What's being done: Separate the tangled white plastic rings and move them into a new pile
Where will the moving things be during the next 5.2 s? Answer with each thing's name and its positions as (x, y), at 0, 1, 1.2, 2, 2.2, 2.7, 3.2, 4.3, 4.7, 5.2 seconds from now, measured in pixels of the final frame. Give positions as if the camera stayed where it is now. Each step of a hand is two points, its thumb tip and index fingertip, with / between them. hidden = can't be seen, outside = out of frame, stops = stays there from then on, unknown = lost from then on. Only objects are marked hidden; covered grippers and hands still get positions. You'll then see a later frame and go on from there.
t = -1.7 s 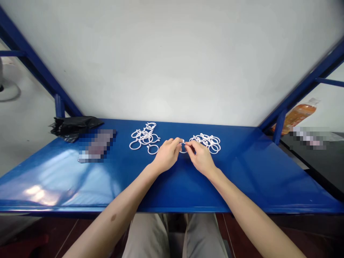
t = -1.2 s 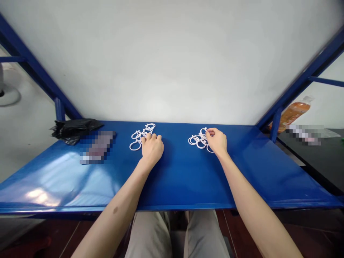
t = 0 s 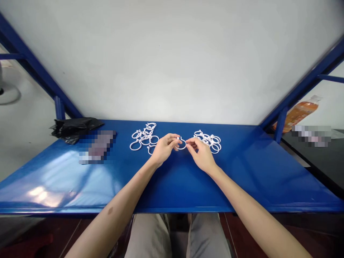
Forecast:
white plastic ring: (181, 144) (207, 133) hidden hidden hidden hidden hidden hidden hidden hidden
white plastic ring: (152, 150) hidden hidden (183, 144) (183, 145) (186, 142) (184, 148) hidden hidden hidden
white plastic ring: (154, 140) (154, 140) (154, 140) (154, 140) (154, 140) (154, 140) (154, 140) (172, 145) (182, 149) (184, 143)
left hand: (180, 140)/(180, 137) (166, 144)/(165, 143) (177, 149)/(180, 145) (181, 142)/(180, 144) (181, 140)/(182, 141) (181, 142)/(181, 138) (181, 145)/(184, 148) (172, 145)/(175, 145) (184, 143)/(183, 142) (184, 144)/(183, 148)
right hand: (186, 145)/(185, 143) (207, 133)/(206, 133) (206, 134)/(205, 133) (187, 144)/(184, 139) (187, 145)/(186, 143) (188, 141)/(190, 139) (185, 146)/(184, 148) (209, 133)/(207, 132) (186, 146)/(185, 146) (188, 143)/(187, 140)

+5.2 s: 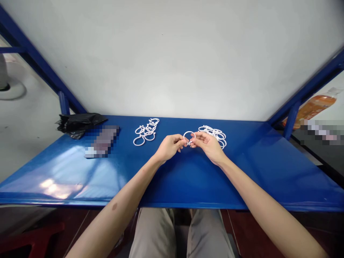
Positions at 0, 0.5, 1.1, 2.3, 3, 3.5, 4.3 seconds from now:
white plastic ring: (189, 138) (188, 139) (189, 142) (203, 126) hidden hidden hidden
white plastic ring: (149, 136) (149, 136) (149, 136) hidden (179, 139) (186, 142) (187, 145)
left hand: (188, 140)/(187, 144) (185, 142)/(189, 137) (188, 138)/(188, 138) (167, 137)/(170, 133) (181, 138)/(184, 135) (186, 137)/(184, 135) (184, 138)/(184, 139)
right hand: (192, 139)/(192, 136) (190, 141)/(192, 141) (191, 140)/(189, 137) (203, 123)/(201, 125) (195, 135)/(192, 132) (189, 143)/(189, 141) (189, 144)/(187, 145)

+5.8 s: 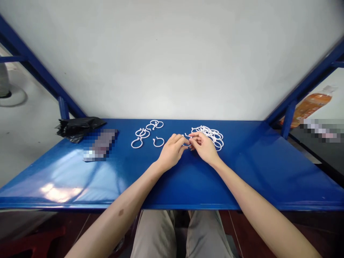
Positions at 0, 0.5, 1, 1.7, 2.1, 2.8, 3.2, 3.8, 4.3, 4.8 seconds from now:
white plastic ring: (187, 140) (184, 146) (219, 133) hidden hidden hidden hidden hidden hidden hidden
white plastic ring: (159, 142) (159, 142) (164, 144) (170, 146) (179, 143) (186, 143) (184, 148) (220, 130) hidden hidden
left hand: (186, 145)/(188, 145) (180, 141)/(182, 145) (165, 136)/(166, 133) (168, 141)/(169, 141) (182, 138)/(179, 138) (185, 137)/(182, 136) (184, 142)/(183, 143) (168, 130)/(162, 120) (159, 135)/(156, 135) (159, 134)/(161, 132)
right hand: (188, 138)/(188, 137) (187, 145)/(186, 145) (216, 131)/(214, 129) (216, 131)/(214, 132) (186, 147)/(186, 143) (190, 142)/(190, 140) (187, 146)/(187, 150) (219, 129)/(216, 127) (213, 132)/(211, 133) (207, 136)/(206, 137)

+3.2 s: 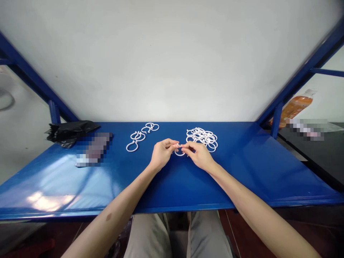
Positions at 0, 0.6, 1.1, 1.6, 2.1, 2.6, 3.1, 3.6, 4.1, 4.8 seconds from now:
white plastic ring: (180, 150) (213, 132) hidden hidden hidden hidden hidden hidden hidden hidden
white plastic ring: (155, 128) (153, 131) (151, 134) (157, 134) (159, 132) (169, 137) (182, 141) (180, 145) (181, 148) (204, 145)
left hand: (180, 144)/(178, 145) (164, 133)/(157, 123) (155, 138)/(152, 138) (155, 137)/(156, 135) (161, 137)/(161, 137) (169, 143)/(172, 143) (182, 148)/(184, 145) (177, 143)/(177, 145) (178, 146)/(179, 147) (158, 141)/(156, 139)
right hand: (182, 148)/(182, 152) (213, 131)/(211, 129) (208, 134)/(206, 135) (201, 138)/(201, 139) (196, 140)/(195, 141) (194, 139)/(192, 139) (186, 141)/(185, 138) (183, 145)/(181, 143) (184, 146)/(180, 147) (204, 143)/(201, 145)

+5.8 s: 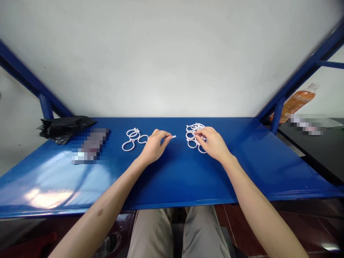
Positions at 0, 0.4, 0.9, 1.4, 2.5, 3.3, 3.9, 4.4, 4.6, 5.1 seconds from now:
white plastic ring: (171, 138) (177, 145) (178, 142) (179, 144) (208, 133) hidden hidden hidden hidden hidden
white plastic ring: (143, 139) (143, 139) (143, 139) (143, 139) (143, 139) (149, 138) (154, 140) (179, 145) (176, 146) (177, 151)
left hand: (171, 137)/(172, 139) (176, 135)/(178, 140) (178, 138)/(178, 141) (173, 141)/(176, 144) (145, 137)/(145, 132) (144, 142)/(153, 138) (150, 143)/(156, 141) (179, 147)/(180, 145) (178, 145)/(178, 144) (180, 147)/(178, 148)
right hand: (196, 136)/(194, 135) (181, 145)/(180, 140) (182, 143)/(179, 138) (180, 145)/(178, 146) (207, 133)/(204, 133) (205, 134)/(202, 135) (203, 132)/(200, 133) (181, 148)/(177, 142) (180, 150)/(177, 144) (176, 153)/(174, 147)

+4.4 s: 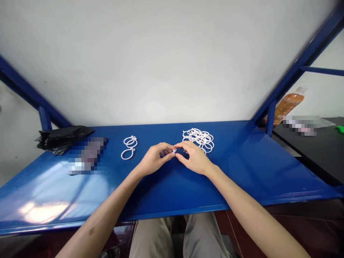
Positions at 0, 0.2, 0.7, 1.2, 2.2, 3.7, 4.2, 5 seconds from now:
white plastic ring: (174, 151) (171, 153) (171, 157) (173, 152) (204, 136) hidden hidden hidden
white plastic ring: hidden hidden hidden hidden hidden (176, 146) (174, 150) (194, 138)
left hand: (175, 153)/(176, 151) (174, 151)/(174, 150) (175, 153)/(175, 154) (173, 146)/(174, 147) (139, 138)/(138, 133) (179, 154)/(176, 156) (170, 150)/(173, 151) (148, 143)/(144, 141)
right hand: (177, 154)/(173, 148) (176, 156)/(173, 150) (173, 159)/(171, 153) (175, 151)/(175, 148) (202, 133)/(200, 132) (178, 147)/(178, 146) (177, 150)/(174, 149) (193, 137)/(191, 136)

